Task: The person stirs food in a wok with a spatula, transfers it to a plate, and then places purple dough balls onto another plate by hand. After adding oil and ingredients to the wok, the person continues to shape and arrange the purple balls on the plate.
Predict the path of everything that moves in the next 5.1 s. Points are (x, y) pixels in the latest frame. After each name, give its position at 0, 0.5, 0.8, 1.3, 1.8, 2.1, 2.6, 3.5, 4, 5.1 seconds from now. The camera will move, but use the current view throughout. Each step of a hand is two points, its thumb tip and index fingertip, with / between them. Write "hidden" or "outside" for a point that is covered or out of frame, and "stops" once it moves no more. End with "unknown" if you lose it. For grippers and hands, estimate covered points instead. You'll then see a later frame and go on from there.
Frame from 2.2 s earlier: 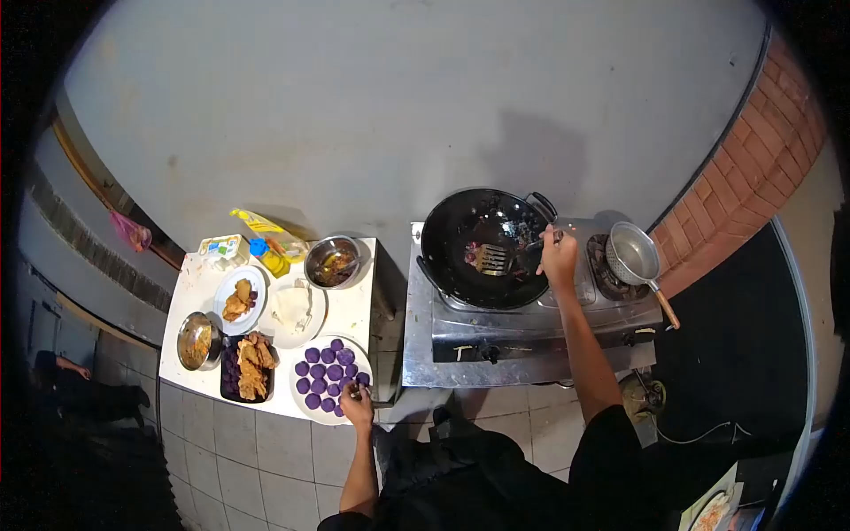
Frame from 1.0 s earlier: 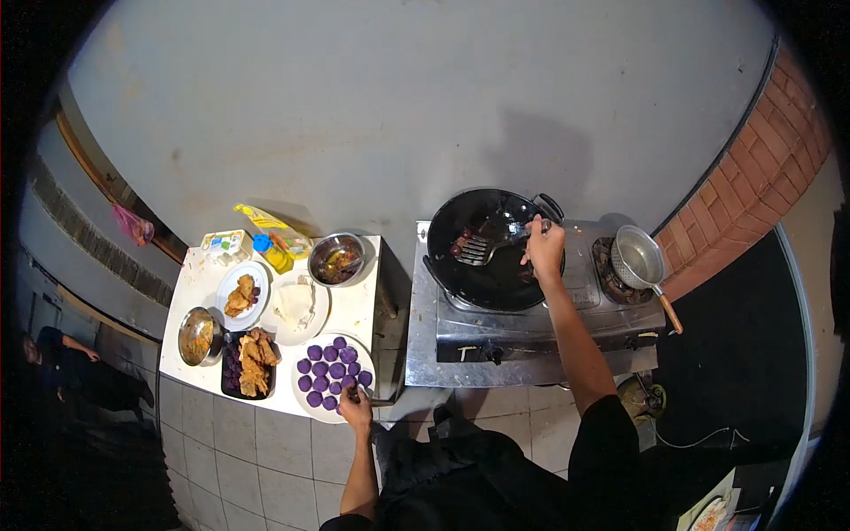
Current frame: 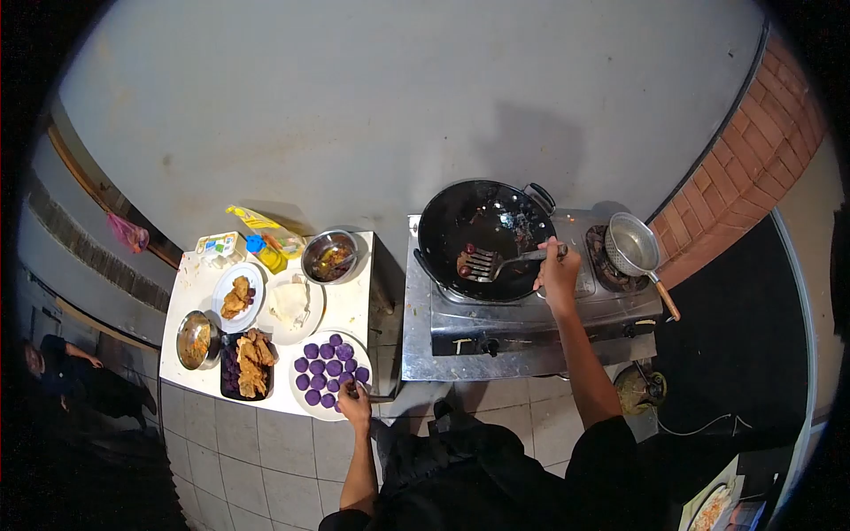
bunch of small fried purple balls: (466, 259) (460, 258) (467, 271) (477, 280) stops
right hand: (551, 238)/(540, 249) (546, 250)/(533, 259) (552, 273)/(540, 278) (551, 279)/(538, 282) (546, 275)/(534, 278) (549, 273)/(535, 277) (550, 273)/(535, 278) (549, 275)/(535, 280) (552, 274)/(537, 278) (557, 272)/(543, 278)

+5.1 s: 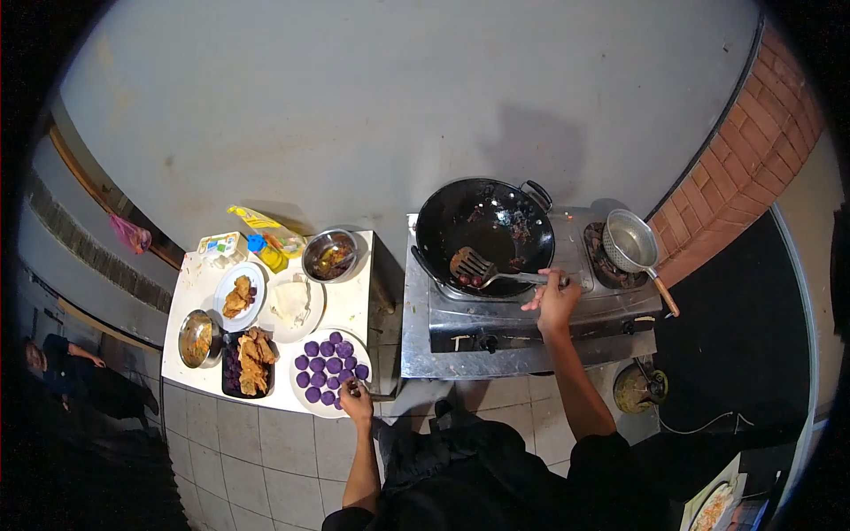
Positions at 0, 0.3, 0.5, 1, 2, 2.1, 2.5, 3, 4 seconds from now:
slotted metal spatula: (499, 275) (502, 274) (501, 274) (503, 272) (499, 276) (500, 276) (502, 273) (508, 266) (490, 245)
bunch of small fried purple balls: (469, 279) (471, 280) (469, 279) (470, 280) (466, 277) (467, 277) (469, 274) (474, 268) (458, 245)
left hand: (358, 382)/(353, 379) (360, 382)/(354, 378) (361, 383)/(355, 379) (360, 382)/(355, 379) (360, 380)/(353, 377) (360, 380)/(353, 376) (361, 380)/(354, 376) (360, 380)/(353, 376) (340, 368)/(339, 364)
right hand: (553, 267)/(539, 274) (553, 262)/(541, 266) (552, 260)/(539, 264) (555, 258)/(542, 264) (548, 270)/(536, 272) (549, 270)/(538, 272) (555, 267)/(543, 268) (562, 259)/(549, 263) (554, 241)/(540, 245)

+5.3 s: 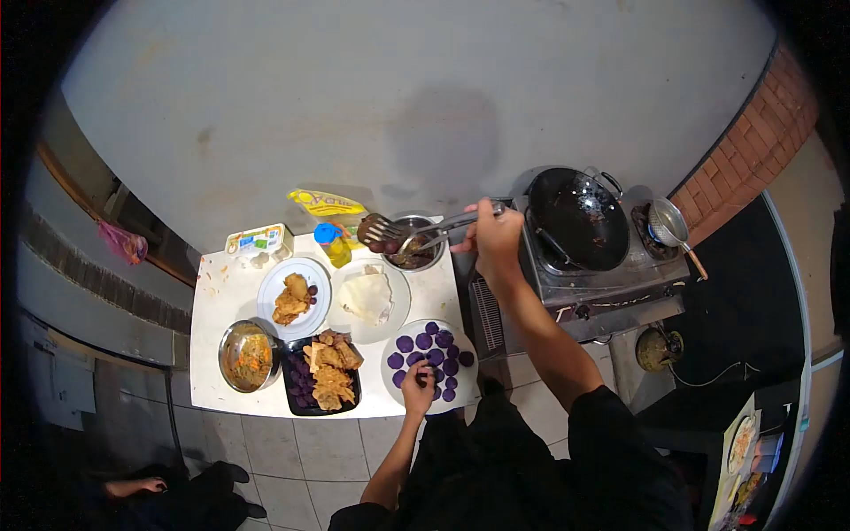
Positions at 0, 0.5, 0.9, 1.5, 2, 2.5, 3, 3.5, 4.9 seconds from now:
slotted metal spatula: (416, 232) (328, 254) (317, 272) (319, 267) (318, 266) (395, 254) (470, 251) (423, 253) (421, 254)
bunch of small fried purple balls: (381, 246) (307, 271) (303, 285) (313, 283) stops
left hand: (430, 375)/(427, 362) (425, 374)/(422, 362) (430, 376)/(424, 368) (433, 381)/(428, 376) (435, 380)/(429, 374) (445, 384)/(444, 369) (465, 381)/(457, 360) (467, 375)/(459, 357) (434, 329)/(428, 319)
right hand: (481, 199)/(466, 210) (369, 224)/(360, 234) (340, 257)/(335, 271) (329, 266)/(328, 269) (334, 260)/(330, 270) (464, 257)/(445, 259) (515, 270)/(503, 266) (451, 257)/(446, 260) (449, 391)/(455, 374)

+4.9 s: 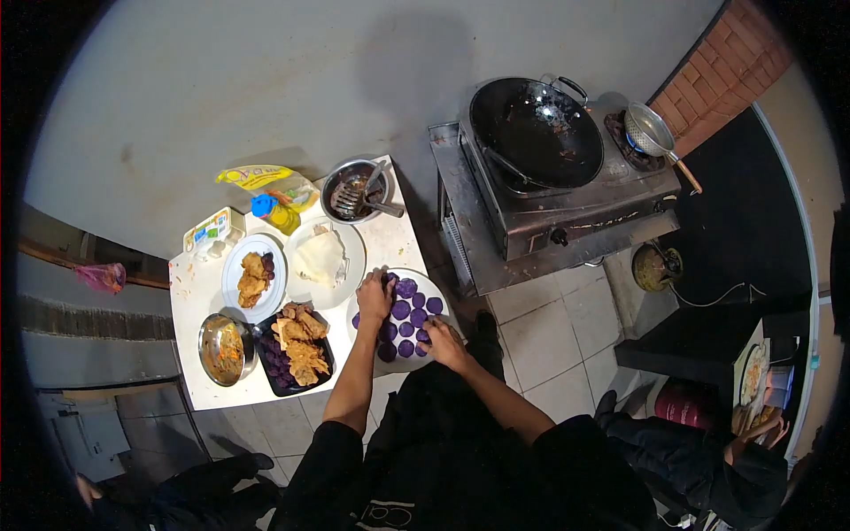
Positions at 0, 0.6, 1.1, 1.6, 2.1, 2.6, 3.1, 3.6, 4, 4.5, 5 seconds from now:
purple dough ball: (418, 300) (420, 298) (423, 300) (449, 302) (425, 297) (424, 294) (424, 294) (423, 297) (451, 290) (572, 159) (542, 138)
left hand: (393, 281)/(386, 270) (393, 279)/(387, 274) (390, 278)/(383, 271) (393, 280)/(387, 267) (394, 284)/(393, 270) (395, 280)/(392, 269) (394, 283)/(395, 267) (394, 280)/(394, 264) (405, 293)/(403, 284) (438, 305)/(434, 295) (439, 303)/(432, 294)
right hand: (420, 345)/(425, 325) (419, 304)/(425, 289) (420, 303)/(426, 287) (445, 306)/(450, 298) (421, 300)/(424, 291) (435, 311)/(434, 293) (432, 312)/(437, 294) (423, 303)/(426, 288) (454, 295)/(452, 283) (566, 169)/(575, 155) (583, 139)/(584, 132)

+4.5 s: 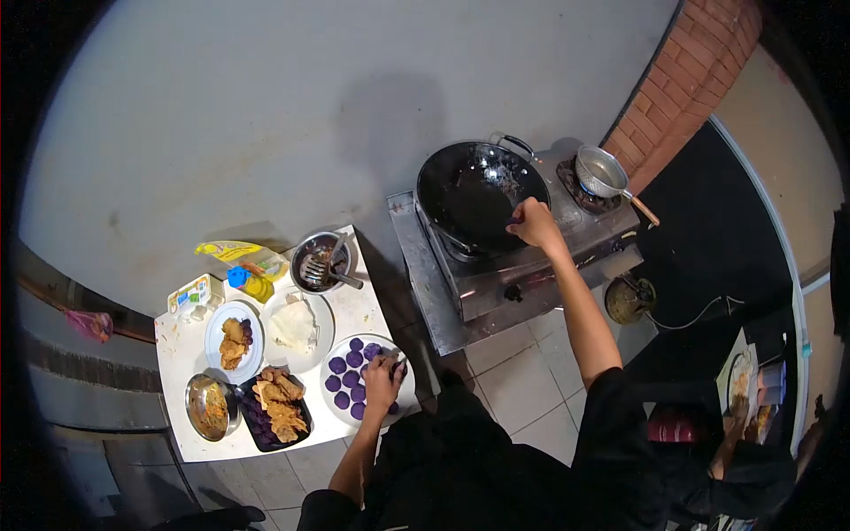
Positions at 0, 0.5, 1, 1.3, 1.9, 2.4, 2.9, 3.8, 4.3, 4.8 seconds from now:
slotted metal spatula: (329, 273) (329, 273) (329, 273) (329, 273) (329, 273) (331, 276) (331, 259) (514, 191) (528, 185) (510, 197)
purple dough ball: (515, 220) (487, 203) (487, 203) (487, 203) (487, 203) (487, 203) (487, 203) (487, 203) (487, 203) (479, 194)
right hand: (510, 231)/(518, 216) (525, 199)/(526, 192) (548, 318)/(549, 316) (499, 348)/(500, 345) (385, 304)/(389, 308) (344, 279)/(350, 290) (354, 269)/(355, 280) (582, 201)/(568, 224) (542, 157)/(546, 168) (534, 163)/(539, 177)

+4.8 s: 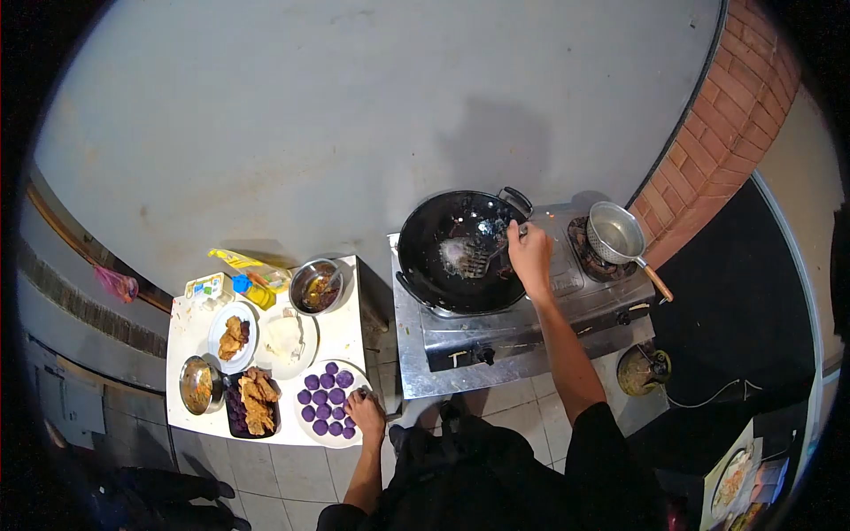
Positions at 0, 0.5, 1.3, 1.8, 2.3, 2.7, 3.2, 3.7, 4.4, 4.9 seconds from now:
slotted metal spatula: (490, 256) (487, 251) (493, 249) (506, 245) (504, 241) (491, 247) (507, 247) (481, 245) (493, 252) (485, 238)
right hand: (513, 223)/(519, 238) (508, 221)/(516, 236) (503, 217)/(511, 229) (511, 219)/(520, 230) (515, 215)/(523, 228) (503, 219)/(512, 230) (519, 221)/(526, 232) (495, 222)/(502, 234) (500, 227)/(508, 237) (502, 224)/(505, 227)

